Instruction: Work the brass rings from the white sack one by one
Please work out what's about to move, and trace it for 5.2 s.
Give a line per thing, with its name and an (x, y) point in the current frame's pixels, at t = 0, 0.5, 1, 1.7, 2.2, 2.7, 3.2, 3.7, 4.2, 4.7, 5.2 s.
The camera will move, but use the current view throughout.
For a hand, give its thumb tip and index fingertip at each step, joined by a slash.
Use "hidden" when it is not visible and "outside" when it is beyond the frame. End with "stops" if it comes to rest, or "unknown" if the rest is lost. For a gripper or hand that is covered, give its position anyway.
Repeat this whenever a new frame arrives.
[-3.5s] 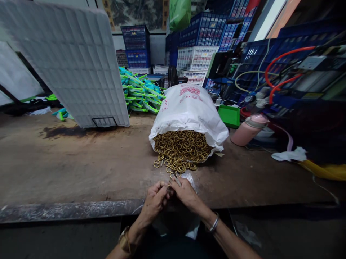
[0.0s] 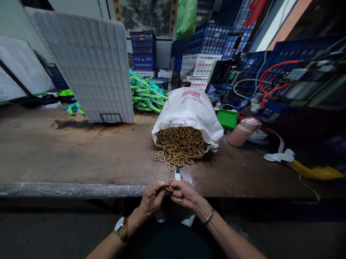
small knife with white-wrapped handle: (177, 174) (171, 180) (168, 180) (165, 180) (159, 155) (158, 153) (158, 163) (168, 172) (168, 171) (170, 171) (162, 178)
bunch of brass rings: hidden hidden hidden hidden (154, 182) (147, 187) hidden hidden hidden hidden hidden
brass ring: (169, 189) (162, 182) (167, 177) (162, 178) (154, 180) hidden hidden hidden hidden hidden hidden
brass ring: hidden hidden hidden hidden hidden hidden (156, 167) (160, 174) (160, 175) (162, 175) (157, 176)
left hand: (166, 189)/(171, 187) (164, 185)/(166, 187) (165, 177)/(165, 184) (162, 176)/(163, 182) (154, 177)/(155, 182) (147, 175)/(148, 184) (151, 170)/(152, 171) (158, 172)/(157, 176) (161, 175)/(162, 181) (160, 173)/(160, 180) (159, 174)/(158, 181)
right hand: (170, 186)/(169, 183) (164, 179)/(167, 184) unknown

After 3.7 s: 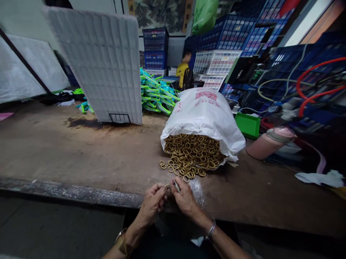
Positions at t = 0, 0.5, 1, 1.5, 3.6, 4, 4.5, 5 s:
small knife with white-wrapped handle: (177, 186) (177, 184) (179, 185) (170, 191) (178, 185) (182, 190) (184, 192) (175, 199)
left hand: (166, 186)/(165, 190) (170, 190)/(170, 197) (168, 188)/(168, 195) (167, 188)/(165, 196) (170, 192)/(170, 198) (174, 196)/(173, 206) (173, 199)/(172, 206) (172, 198)/(169, 206)
right hand: (171, 184)/(172, 187) (171, 184)/(172, 191) (173, 184)/(172, 191) (177, 195)/(169, 192) (170, 185)/(169, 192) (174, 190)/(176, 197) (177, 191)/(177, 200) (179, 205)/(172, 204)

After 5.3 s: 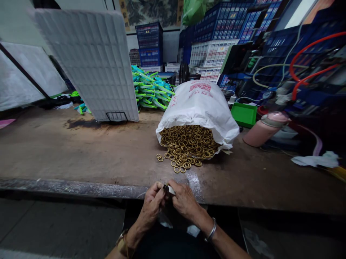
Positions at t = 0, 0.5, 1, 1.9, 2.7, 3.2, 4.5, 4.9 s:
small knife with white-wrapped handle: (170, 189) (168, 189) (160, 159) (158, 166) (176, 181) (174, 180) (161, 162) (157, 160)
brass ring: (164, 188) (162, 188) (155, 188) hidden hidden hidden hidden hidden
brass ring: hidden hidden hidden (156, 174) (166, 184) (165, 185) (156, 190) hidden
left hand: (165, 187)/(164, 194) (163, 189)/(162, 197) (155, 185)/(155, 187) (151, 177)/(151, 178) (166, 181)/(164, 188) (165, 183)/(164, 191) (155, 183)/(157, 189) (149, 181)/(150, 186)
right hand: (176, 196)/(168, 192) (174, 191)/(168, 188) (163, 162)/(163, 159) (163, 170)/(157, 167) (168, 179)/(169, 184) (166, 179)/(168, 186) (167, 167)/(164, 162) (162, 163)/(161, 159)

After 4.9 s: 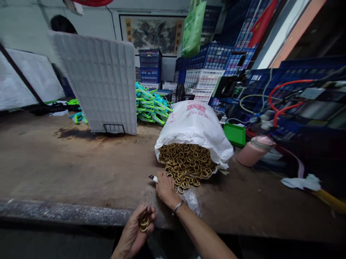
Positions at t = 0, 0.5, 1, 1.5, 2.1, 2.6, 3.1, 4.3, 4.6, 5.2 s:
small knife with white-wrapped handle: (155, 178) (170, 189) (179, 199) (177, 203) (176, 206) (167, 212) (166, 212) (176, 193) (176, 196) (176, 200)
bunch of brass rings: (144, 222) (148, 217) hidden hidden (158, 230) hidden hidden hidden hidden hidden
brass ring: hidden (162, 194) (168, 211) (167, 211) (166, 209) (162, 212) (161, 212) hidden hidden hidden
brass ring: hidden hidden hidden hidden hidden hidden hidden (170, 198) (167, 207) (166, 209)
left hand: (147, 204)/(148, 209) (154, 201)/(153, 200) (169, 209)/(168, 210) (168, 210)/(167, 216) (164, 208)/(163, 215) (163, 208)/(162, 217) (162, 213)/(161, 223) (160, 202)/(160, 202) (166, 208)/(170, 203) (168, 207)/(168, 213)
right hand: (160, 181)/(158, 178) (165, 193)/(163, 194) (170, 211)/(170, 209) (168, 205)/(170, 213) (171, 207)/(169, 214) (174, 218)/(166, 214) (174, 216)/(168, 210) (173, 197)/(173, 197) (169, 207)/(169, 205) (167, 202)/(169, 210)

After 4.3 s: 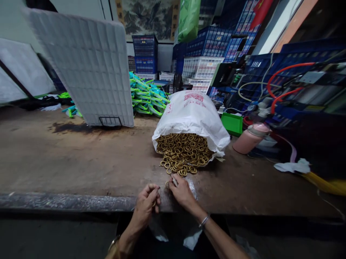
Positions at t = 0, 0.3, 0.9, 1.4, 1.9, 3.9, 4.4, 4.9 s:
small knife with white-wrapped handle: (174, 181) (174, 183) (174, 186) (173, 187) (167, 196) hidden (172, 180) (174, 177)
brass ring: (168, 185) (165, 193) (164, 195) (164, 194) (161, 194) hidden hidden hidden
left hand: (158, 189)/(158, 189) (164, 194)/(168, 190) (166, 193)/(166, 198) (162, 194)/(162, 202) (160, 192)/(159, 199) unknown
right hand: (171, 184)/(170, 184) (167, 193)/(167, 191) (165, 189)/(167, 196) (164, 190)/(163, 195) (170, 200)/(164, 201) unknown

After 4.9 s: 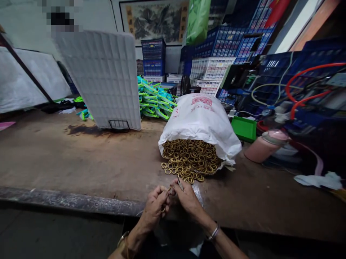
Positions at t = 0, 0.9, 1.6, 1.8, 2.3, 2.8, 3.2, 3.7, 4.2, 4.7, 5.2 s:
small knife with white-wrapped handle: (180, 185) (171, 192) (161, 166) (161, 166) (164, 177) (174, 185) (177, 188) (180, 193) (172, 195) (170, 190) (166, 171)
bunch of brass rings: hidden hidden (153, 200) (153, 199) (156, 204) (160, 210) (163, 215) (163, 214) (163, 214) (161, 218) (154, 208)
brass ring: (171, 190) (167, 191) (158, 191) hidden hidden hidden hidden hidden hidden hidden hidden
brass ring: hidden hidden hidden hidden (159, 181) (166, 192) (169, 195) (171, 193) (168, 194) (166, 196) (159, 196)
left hand: (167, 189)/(167, 196) (169, 190)/(166, 198) (157, 186)/(160, 187) (157, 186)/(157, 189) (156, 181)/(156, 181) (165, 190)/(166, 196) (169, 193)/(167, 201) (168, 193)/(167, 199) (169, 193)/(167, 200) (168, 197)/(167, 206) (159, 192)/(159, 194)
right hand: (173, 184)/(172, 190) (176, 195)/(171, 191) (167, 167)/(165, 165) (166, 167)/(164, 165) (163, 178)/(160, 179) (168, 184)/(169, 193) (170, 188)/(173, 195) (174, 192)/(174, 198) (178, 203)/(169, 198) (176, 195)/(172, 192) (171, 173)/(170, 170)

